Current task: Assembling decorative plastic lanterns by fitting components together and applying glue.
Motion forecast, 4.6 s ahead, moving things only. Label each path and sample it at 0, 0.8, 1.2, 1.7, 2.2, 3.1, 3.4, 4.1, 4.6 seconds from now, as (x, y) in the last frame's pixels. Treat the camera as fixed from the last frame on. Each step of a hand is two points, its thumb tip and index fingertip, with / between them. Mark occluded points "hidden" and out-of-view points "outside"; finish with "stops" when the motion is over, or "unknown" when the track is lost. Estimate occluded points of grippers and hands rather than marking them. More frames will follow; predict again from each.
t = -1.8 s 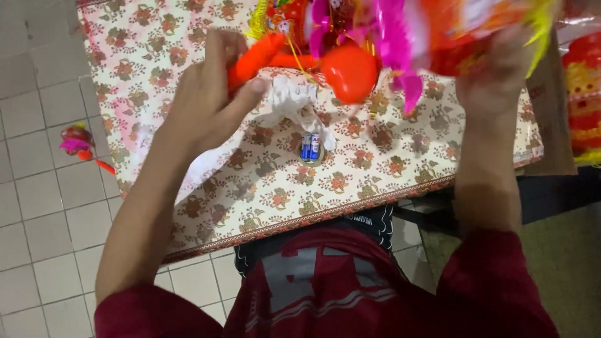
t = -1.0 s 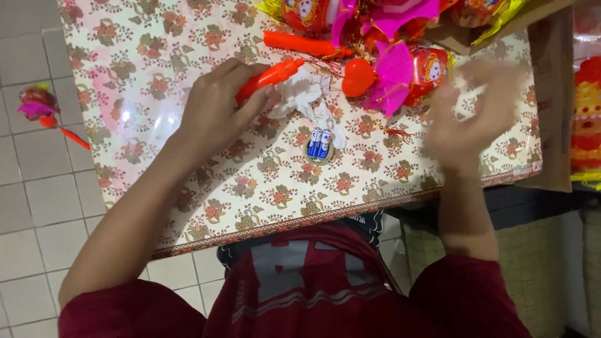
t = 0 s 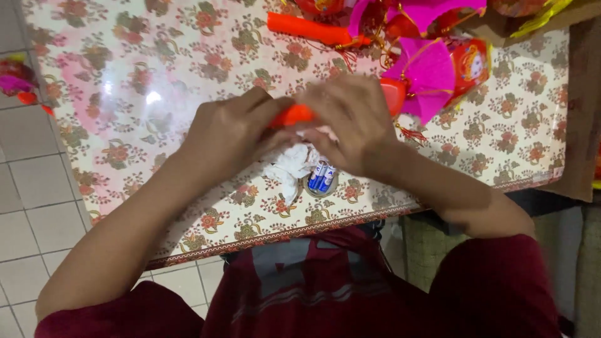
orange handle tube: (284, 118) (298, 135) (305, 138) (303, 139) (300, 134) (289, 135) (293, 133) (300, 132) (305, 134)
orange handle cap: (306, 95) (330, 132) (339, 138) (335, 137) (325, 134) (317, 131) (326, 119) (335, 100) (335, 100)
blue and white battery: (316, 177) (316, 177) (316, 177) (316, 177) (316, 177) (316, 177) (316, 177) (316, 177) (326, 164)
blue and white battery: (327, 178) (327, 178) (327, 178) (327, 178) (327, 178) (327, 178) (327, 178) (327, 178) (338, 164)
left hand: (297, 133)/(291, 105) (305, 145)/(302, 119) (312, 149)/(307, 126) (313, 147)/(302, 125) (309, 145)/(300, 118) (309, 147)/(306, 121) (292, 125)/(305, 128) (296, 136)/(307, 119) (300, 139)/(310, 118)
right hand: (305, 152)/(292, 118) (318, 148)/(316, 117) (319, 150)/(325, 119) (316, 150)/(330, 121) (318, 144)/(319, 123) (318, 138)/(315, 135) (324, 127)/(322, 125) (328, 152)/(323, 140) (321, 176)/(317, 156)

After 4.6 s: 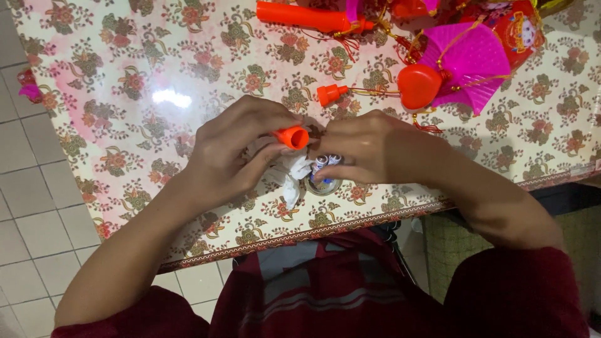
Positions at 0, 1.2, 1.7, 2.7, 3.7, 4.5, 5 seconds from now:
orange handle tube: (293, 138) (301, 150) (315, 160) (285, 128) (297, 144) (287, 134) (291, 138)
orange handle cap: (331, 94) (331, 94) (331, 94) (328, 99) (325, 141) (324, 131) (317, 135)
blue and white battery: (319, 169) (340, 155) hidden hidden hidden hidden hidden
blue and white battery: (332, 169) hidden (329, 166) (306, 117) hidden hidden hidden
left hand: (287, 144)/(297, 120) (304, 155)/(310, 135) (319, 165)/(323, 146) (291, 135)/(300, 106) (302, 152)/(299, 136) (292, 145)/(298, 121) (298, 146)/(294, 119)
right hand: (318, 180)/(313, 158) (331, 181)/(349, 162) (325, 181)/(334, 170) (337, 113)/(328, 91) (328, 150)/(322, 124) (328, 137)/(319, 123) (324, 136)/(316, 125)

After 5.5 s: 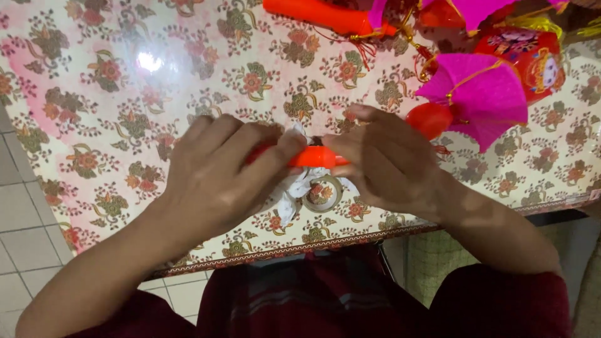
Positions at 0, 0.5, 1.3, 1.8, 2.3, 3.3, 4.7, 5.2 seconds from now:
red lantern with pink roof: (496, 82) (496, 82) (496, 82) (496, 82) (496, 82) (496, 82) (496, 82) (424, 83)
orange handle tube: (289, 157) (298, 158) (290, 157) (291, 154) (290, 159) (317, 142) (310, 115) (248, 90)
orange handle cap: (331, 157) (328, 155) (336, 157) (333, 152) (338, 159) (341, 137) (338, 93) (277, 43)
left hand: (304, 159)/(292, 139) (289, 164)/(302, 144) (298, 165)/(291, 137) (298, 165)/(297, 134) (306, 168)/(298, 142) (325, 142)/(319, 120) (295, 127)/(309, 117) (237, 69)/(253, 85)
right hand: (328, 166)/(329, 140) (328, 159)/(326, 151) (335, 169)/(335, 145) (334, 164)/(334, 142) (335, 169)/(339, 142) (349, 128)/(338, 116) (353, 176)/(336, 164) (391, 148)/(430, 19)

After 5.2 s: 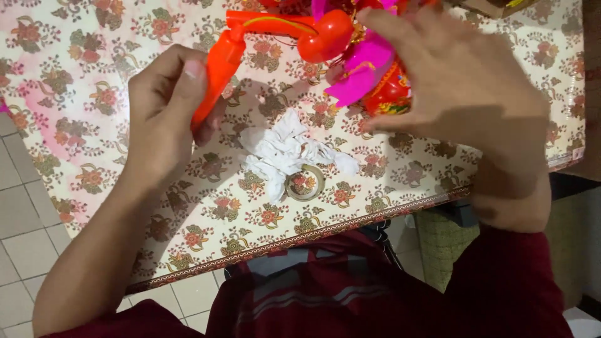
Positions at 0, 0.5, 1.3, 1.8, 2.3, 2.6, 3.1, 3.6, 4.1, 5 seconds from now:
red lantern with pink roof: (383, 70) (358, 55) (357, 58) (360, 55) (352, 61) (356, 58) (394, 67) (358, 93) (366, 82) (428, 83)
orange handle tube: (214, 83) (225, 80) (241, 92) (241, 98) (228, 105) (229, 93) (227, 90) (205, 82) (245, 108) (273, 152)
orange handle cap: (232, 41) (236, 37) (251, 53) (247, 40) (232, 60) (239, 49) (236, 48) (231, 67) (269, 102) (311, 148)
left hand: (199, 63)/(221, 81) (212, 78)/(224, 99) (241, 105)/(247, 76) (239, 105)/(260, 67) (223, 99)/(259, 85) (225, 99)/(249, 72) (218, 106)/(248, 91) (212, 90)/(208, 69) (245, 113)/(231, 115) (299, 157)/(281, 143)
right hand: (354, 125)/(367, 11) (375, 100)/outside (361, 95)/outside (370, 87)/outside (368, 88)/outside (395, 75)/outside (465, 53)/(367, 10) (346, 145)/(340, 15) (366, 92)/(353, 36) (300, 148)/(305, 130)

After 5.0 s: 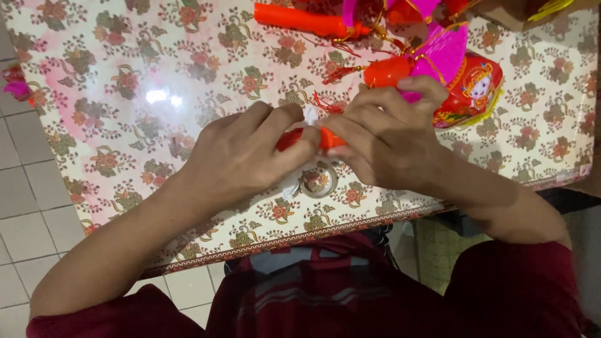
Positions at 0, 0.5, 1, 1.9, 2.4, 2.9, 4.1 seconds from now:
orange handle tube: (293, 140) (303, 142) (309, 134) (303, 136) (305, 134) (295, 132) (290, 106)
orange handle cap: (331, 139) (330, 141) (332, 133) (326, 133) (326, 132) (327, 129) (335, 102)
left hand: (318, 146)/(304, 130) (318, 153)/(308, 130) (315, 138)/(305, 116) (313, 153)/(297, 124) (316, 155)/(303, 120) (313, 143)/(298, 113) (288, 110)/(294, 87)
right hand: (319, 138)/(326, 120) (321, 144)/(331, 129) (322, 141)/(332, 122) (319, 140)/(327, 127) (320, 136)/(327, 126) (322, 135)/(328, 122) (326, 113)/(324, 103)

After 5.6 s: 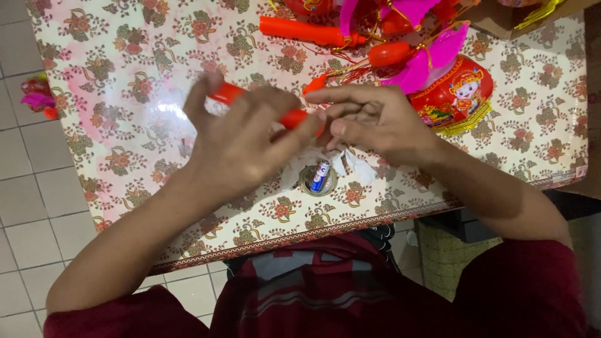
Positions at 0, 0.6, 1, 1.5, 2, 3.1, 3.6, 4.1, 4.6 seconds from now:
orange handle tube: (258, 106) (263, 69) (265, 89) (288, 116) (292, 123) (294, 135) (286, 138) (291, 134) (298, 136)
orange handle cap: (316, 85) (316, 85) (316, 85) (316, 85) (314, 115) (321, 133) (328, 136) (336, 129) (333, 135)
blue and white battery: hidden (334, 133) (315, 177) stops
left hand: (317, 121)/(307, 111) (261, 79)/(258, 58) (264, 89)/(261, 67) (278, 113)/(296, 94) (303, 134)/(300, 113) (309, 145)/(305, 124) (312, 162)/(293, 101) (304, 159)/(295, 107) (302, 140)/(286, 134)
right hand: (330, 130)/(309, 103) (348, 114)/(338, 112) (327, 167)/(315, 164) (332, 115)/(324, 116) (353, 111)/(311, 89) (321, 139)/(326, 132) (325, 148)/(331, 130) (331, 142)/(337, 119) (332, 146)/(334, 128)

